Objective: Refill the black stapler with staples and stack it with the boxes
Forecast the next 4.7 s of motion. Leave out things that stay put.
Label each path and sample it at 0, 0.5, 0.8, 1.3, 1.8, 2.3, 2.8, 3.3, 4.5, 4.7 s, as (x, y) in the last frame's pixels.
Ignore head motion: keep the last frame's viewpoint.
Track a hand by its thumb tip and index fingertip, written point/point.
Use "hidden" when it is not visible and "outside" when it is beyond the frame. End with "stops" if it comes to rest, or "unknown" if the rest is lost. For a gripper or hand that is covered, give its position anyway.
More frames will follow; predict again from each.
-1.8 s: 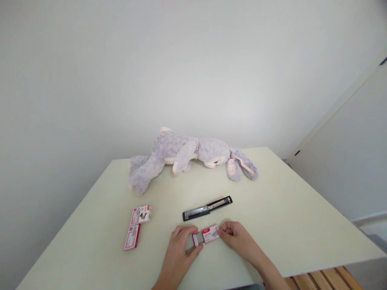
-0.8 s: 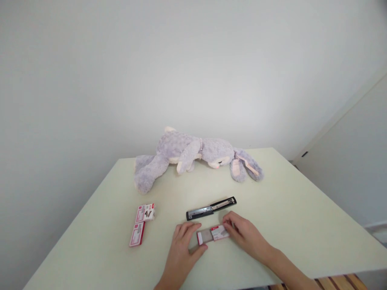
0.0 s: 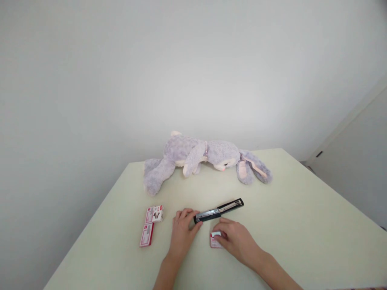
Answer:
black stapler: (218, 211) (225, 221) (225, 220) (225, 220) (213, 222) (218, 214) (218, 227) stops
red and white staple box with sliding tray: (216, 241) (216, 241) (216, 241) (216, 241) (216, 241) (212, 237) (209, 234) (208, 233) hidden hidden
red and white staple box: (147, 234) (147, 234) (147, 234) (147, 234) (147, 234) (147, 234) (147, 234) (142, 236) (210, 237) (210, 237)
left hand: (199, 223)/(200, 212) (206, 232)/(207, 222) (205, 231)/(206, 222) (205, 231)/(206, 222) (205, 231)/(207, 222) (215, 252)/(233, 247) (204, 247)/(208, 216) (149, 233)/(140, 223) (209, 246)/(216, 229) (215, 252)/(217, 227)
right hand: (218, 236)/(214, 236) (212, 226)/(210, 228) (215, 229)/(214, 227) (244, 222)/(248, 235) (222, 221)/(221, 216) (217, 215)/(218, 207) (218, 223)/(215, 213) stops

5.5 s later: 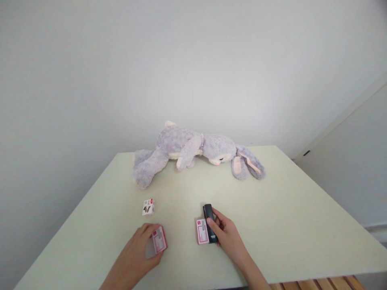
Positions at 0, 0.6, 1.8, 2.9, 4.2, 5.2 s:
black stapler: (210, 223) (211, 223) (226, 219) (260, 210) stops
red and white staple box: (159, 239) (202, 230) (219, 227) (254, 217) stops
small white box with a black picture: (148, 207) (148, 207) (214, 207) (244, 200) stops
left hand: (158, 248)/(163, 229) (186, 224)/(185, 208) (210, 226)/(217, 213) (191, 237)/(193, 217) unknown
right hand: (210, 219)/(209, 209) (217, 220)/(215, 209) (223, 238)/(220, 213) (203, 234)/(199, 214) stops

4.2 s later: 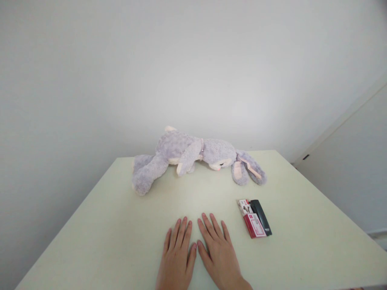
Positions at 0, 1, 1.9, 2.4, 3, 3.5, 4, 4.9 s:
black stapler: (261, 217) (261, 217) (261, 217) (261, 217) (260, 216) (206, 230) (221, 231) (222, 232)
red and white staple box: (256, 226) (256, 226) (256, 226) (256, 226) (256, 224) (198, 237) (174, 233) (172, 209)
small white box with a black picture: (245, 207) (245, 207) (245, 207) (245, 207) (248, 206) (198, 214) (192, 216) (192, 216)

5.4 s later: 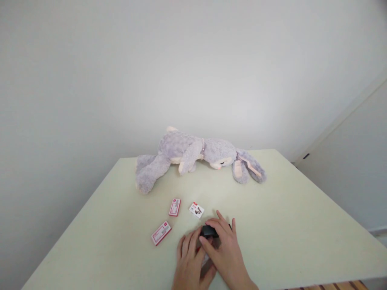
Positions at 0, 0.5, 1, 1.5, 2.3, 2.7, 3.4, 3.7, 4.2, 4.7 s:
black stapler: (210, 231) (219, 225) (220, 226) (220, 226) (220, 226) (220, 226) (209, 227) (203, 226) (207, 225) (219, 215)
red and white staple box with sliding tray: (197, 244) (205, 250) (208, 250) (206, 246) (194, 250) (208, 245) (205, 249) (207, 252) (169, 237) (185, 232)
left hand: (211, 263)/(212, 240) (198, 259)/(207, 236) (200, 260)/(204, 245) (195, 255)/(199, 240) (194, 257)/(198, 242) (189, 251)/(188, 240) (207, 258)/(203, 233) (206, 263)/(206, 243) (172, 241)/(170, 238) (187, 229)/(185, 217)
right hand: (205, 238)/(204, 227) (246, 213)/(236, 211) (216, 244)/(215, 254) (214, 237)/(212, 229) (204, 253)/(199, 254) (224, 244)/(225, 254) (218, 228)/(219, 224) (206, 232)/(208, 228) (211, 231)/(211, 228) (220, 218)/(225, 221)

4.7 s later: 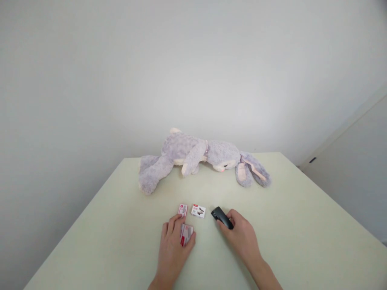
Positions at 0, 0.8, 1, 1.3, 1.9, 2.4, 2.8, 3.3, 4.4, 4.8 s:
black stapler: (222, 218) (213, 233) (212, 229) (216, 245) (214, 231) (205, 239) (168, 236) (154, 235) stops
red and white staple box with sliding tray: (187, 234) (193, 243) (193, 249) (194, 244) (196, 255) (196, 244) (158, 241) (143, 241) stops
red and white staple box: (182, 211) (186, 219) (185, 224) (186, 221) (188, 230) (185, 220) (154, 218) (140, 220) stops
small white box with a black picture: (198, 211) (198, 211) (198, 211) (198, 211) (200, 224) (195, 221) (162, 219) (147, 218) stops
left hand: (189, 231)/(187, 219) (196, 239)/(191, 227) (197, 244)/(191, 232) (198, 239)/(192, 228) (200, 250)/(193, 238) (193, 238)/(193, 225) (158, 234)/(160, 223) (140, 243)/(138, 231) (205, 241)/(206, 220) (205, 241)/(206, 220)
right hand: (222, 222)/(228, 225) (211, 232)/(217, 235) (211, 229)/(216, 232) (214, 250)/(220, 252) (213, 235)/(218, 237) (208, 239)/(204, 227) (171, 239)/(169, 223) (203, 242)/(200, 223) (219, 246)/(216, 224) unknown

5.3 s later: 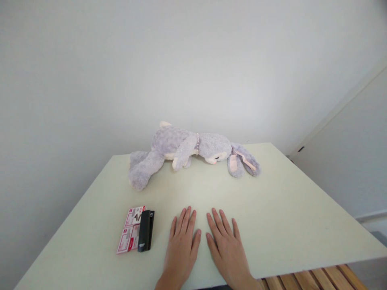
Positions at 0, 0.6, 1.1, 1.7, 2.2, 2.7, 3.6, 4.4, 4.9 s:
black stapler: (146, 230) (146, 230) (146, 230) (146, 230) (146, 230) (146, 230) (146, 230) (146, 230) (157, 219)

